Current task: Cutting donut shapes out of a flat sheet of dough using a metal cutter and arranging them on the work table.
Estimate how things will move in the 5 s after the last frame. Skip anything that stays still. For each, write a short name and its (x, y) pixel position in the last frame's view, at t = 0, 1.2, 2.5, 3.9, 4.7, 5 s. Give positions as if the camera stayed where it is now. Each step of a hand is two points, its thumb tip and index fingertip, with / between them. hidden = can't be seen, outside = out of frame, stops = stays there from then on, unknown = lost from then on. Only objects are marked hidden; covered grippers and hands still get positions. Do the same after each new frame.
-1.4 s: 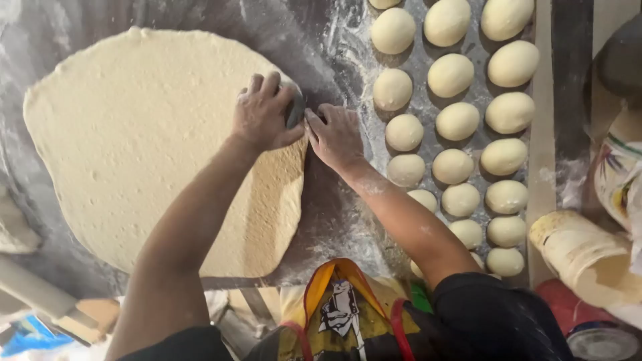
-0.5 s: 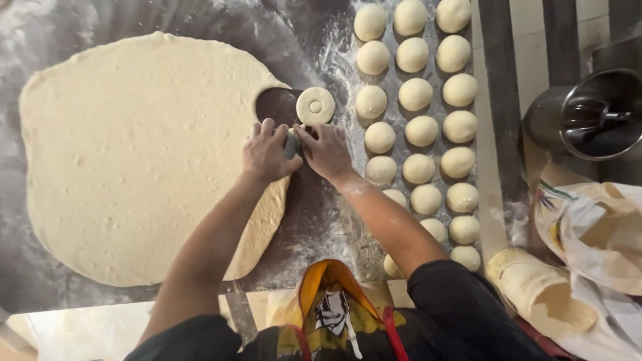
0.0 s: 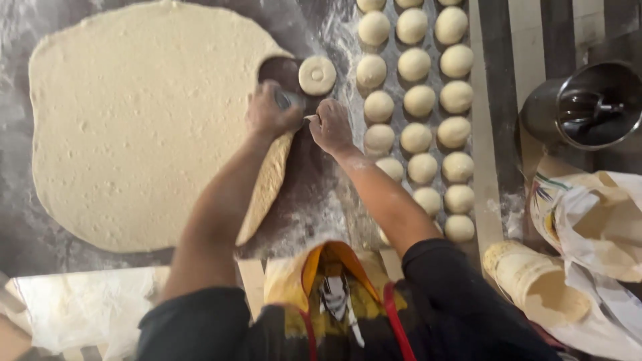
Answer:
metal donut cutter: (287, 102) (246, 148) (264, 195) (229, 196) (213, 233) (223, 252)
bunch of dough scraps: (311, 117) (300, 159) hidden (254, 213) (317, 180) (327, 187)
left hand: (299, 117)/(276, 91) (256, 154)/(234, 133) (268, 213)/(264, 183) (234, 199)/(220, 178) (207, 233)/(204, 216) (213, 252)/(215, 234)
right hand: (312, 116)/(318, 113) (299, 167)/(307, 162) (278, 199)/(271, 184) (254, 219)/(257, 220) (313, 193)/(312, 182) (235, 199)/(242, 185)

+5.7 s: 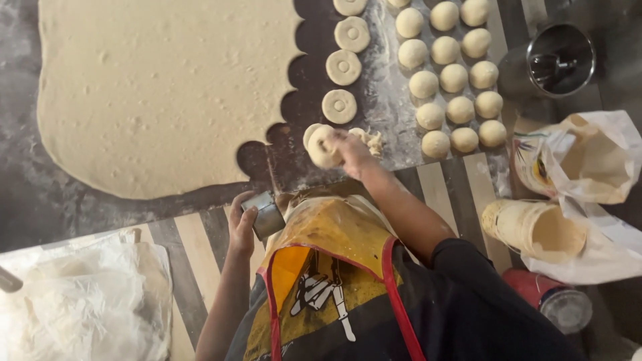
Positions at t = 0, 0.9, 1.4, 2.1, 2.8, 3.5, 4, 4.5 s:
metal donut cutter: (264, 215) (257, 214) (294, 200) (329, 11) outside (289, 13) (281, 73) (255, 58)
dough ring with open hole: (324, 146) (339, 130) (359, 124) (382, 146) stops
left hand: (254, 212)/(254, 196) (248, 212)/(247, 194) (281, 182)/(294, 178) (334, 29)/outside (306, 2)/outside (298, 16)/outside (293, 83)/(279, 61) (265, 62)/(241, 42)
right hand: (326, 142)/(322, 139) (346, 141)/(353, 130) (355, 138)/(353, 133) (338, 33)/(339, 2) (339, 36)/(332, 23) (329, 42)/(332, 38) (291, 75)/(286, 63) (309, 90)/(301, 76)

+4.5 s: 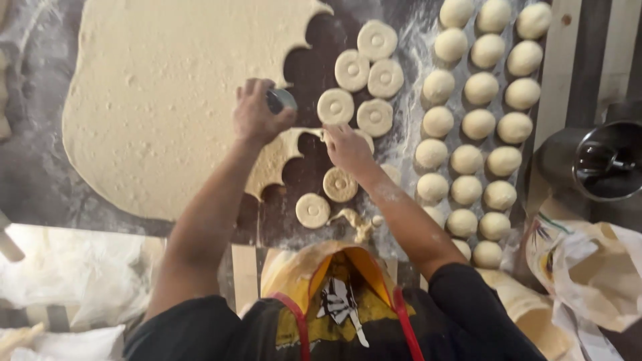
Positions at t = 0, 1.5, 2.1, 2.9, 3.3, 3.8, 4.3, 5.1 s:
metal donut cutter: (280, 104) (287, 165) (278, 182) (245, 201) (255, 199) (195, 257) (228, 278) (54, 232)
bunch of dough scraps: (356, 222) (356, 222) (356, 222) (356, 222) (356, 222) (334, 224) (321, 250) (372, 219)
left hand: (288, 112)/(270, 85) (300, 169)/(283, 141) (277, 195)/(280, 168) (249, 209)/(246, 185) (265, 209)/(253, 187) (188, 250)/(192, 237) (224, 275)/(224, 255) (69, 232)/(44, 225)
right hand: (329, 142)/(324, 127) (308, 207)/(315, 200) (291, 198)/(291, 173) (276, 227)/(277, 197) (283, 245)/(283, 233) (337, 221)/(344, 209) (330, 248)/(342, 236) (380, 218)/(395, 213)

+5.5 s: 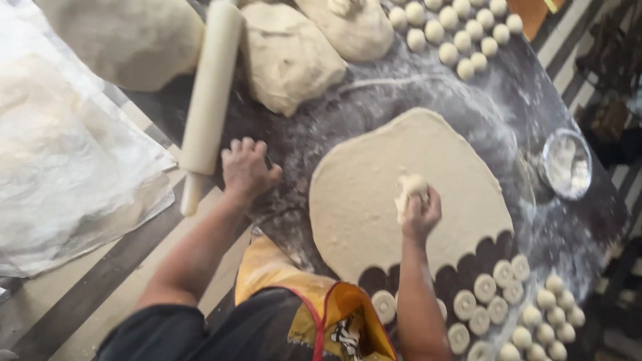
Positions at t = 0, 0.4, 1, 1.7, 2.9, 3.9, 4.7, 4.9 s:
metal donut cutter: (265, 162) (260, 167) (255, 167) (265, 163) (337, 278) (519, 259) (520, 239) (506, 256)
flat sheet of dough: (406, 191) (406, 191) (406, 191) (406, 191) (406, 204) (371, 180) stops
bunch of dough scraps: (411, 192) (284, 56) (267, 63) (285, 68) stops
left hand: (277, 168)/(261, 152) (271, 172)/(254, 156) (266, 173)/(251, 154) (275, 168)/(261, 148) (340, 290)/(334, 256) (511, 267)/(529, 252) (520, 246)/(529, 227) (501, 265)/(511, 249)
right hand: (414, 193)/(424, 183) (271, 69)/(282, 50) (275, 54)/(278, 52) (342, 173)/(340, 167) (448, 266)/(451, 266) (488, 263)/(504, 250) (498, 286)/(504, 277) (497, 278)/(503, 266)

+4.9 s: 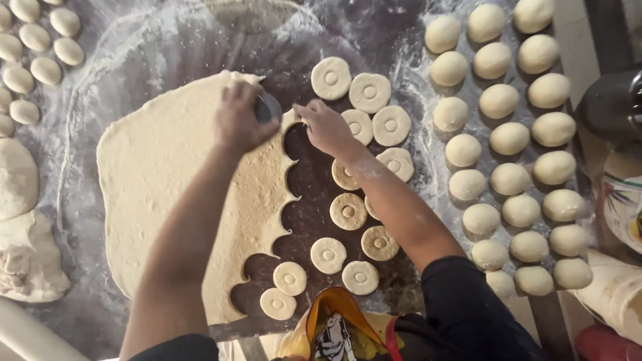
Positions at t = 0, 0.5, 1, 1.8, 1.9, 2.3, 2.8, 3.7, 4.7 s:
metal donut cutter: (265, 109) (264, 120) (264, 166) (273, 200) (272, 197) (245, 185) (254, 225) (230, 263) (200, 276)
bunch of dough scraps: hidden (304, 141) (278, 155) (288, 192) (286, 191) (295, 205) (279, 236) (258, 273) (231, 296)
left hand: (274, 124)/(260, 94) (275, 121)/(255, 98) (273, 181)/(262, 147) (278, 211)/(268, 183) (278, 214)/(269, 184) (249, 192)/(235, 176) (266, 240)/(256, 209) (241, 267)/(224, 248) (201, 280)/(188, 264)
right hand: (308, 123)/(292, 107) (305, 143)/(306, 134) (278, 162)/(269, 147) (292, 202)/(281, 181) (289, 203)/(286, 189) (295, 215)/(299, 203) (283, 240)/(286, 227) (254, 274)/(257, 265) (231, 300)/(230, 290)

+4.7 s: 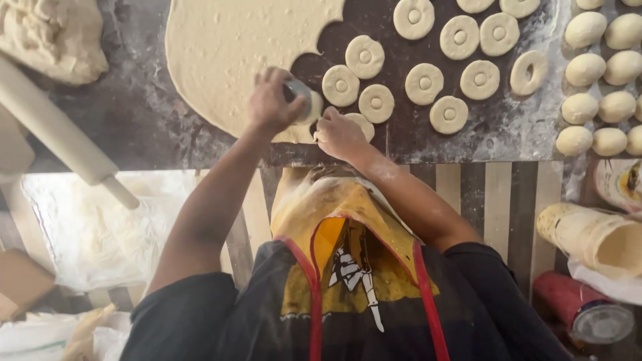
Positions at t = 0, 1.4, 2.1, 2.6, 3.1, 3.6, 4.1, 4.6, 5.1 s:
metal donut cutter: (297, 99) (259, 130) (158, 156) (134, 150) (143, 132) (157, 127) (158, 147) (175, 154) (376, 121)
flat sheet of dough: (241, 45) (241, 45) (241, 45) (241, 45) (241, 45) outside (312, 9) (321, 20) (321, 20)
cut dough donut: (312, 105) (339, 109) stops
bunch of dough scraps: (318, 135) (324, 148) (91, 37) (49, 22) (59, 30) stops
left hand: (300, 102)/(286, 83) (252, 110)/(244, 104) (166, 159)/(150, 143) (143, 152)/(124, 140) (157, 142)/(144, 119) (181, 126)/(149, 99) (176, 133)/(142, 128) (195, 144)/(151, 133) (382, 133)/(359, 90)
right hand: (318, 139)/(320, 129) (325, 159)/(329, 146) (74, 51)/(68, 27) (54, 84)/(33, 42) (269, 125)/(270, 118) (346, 40)/(376, 28) (382, 44)/(386, 43) (395, 104)/(391, 99) (393, 117)/(381, 119)

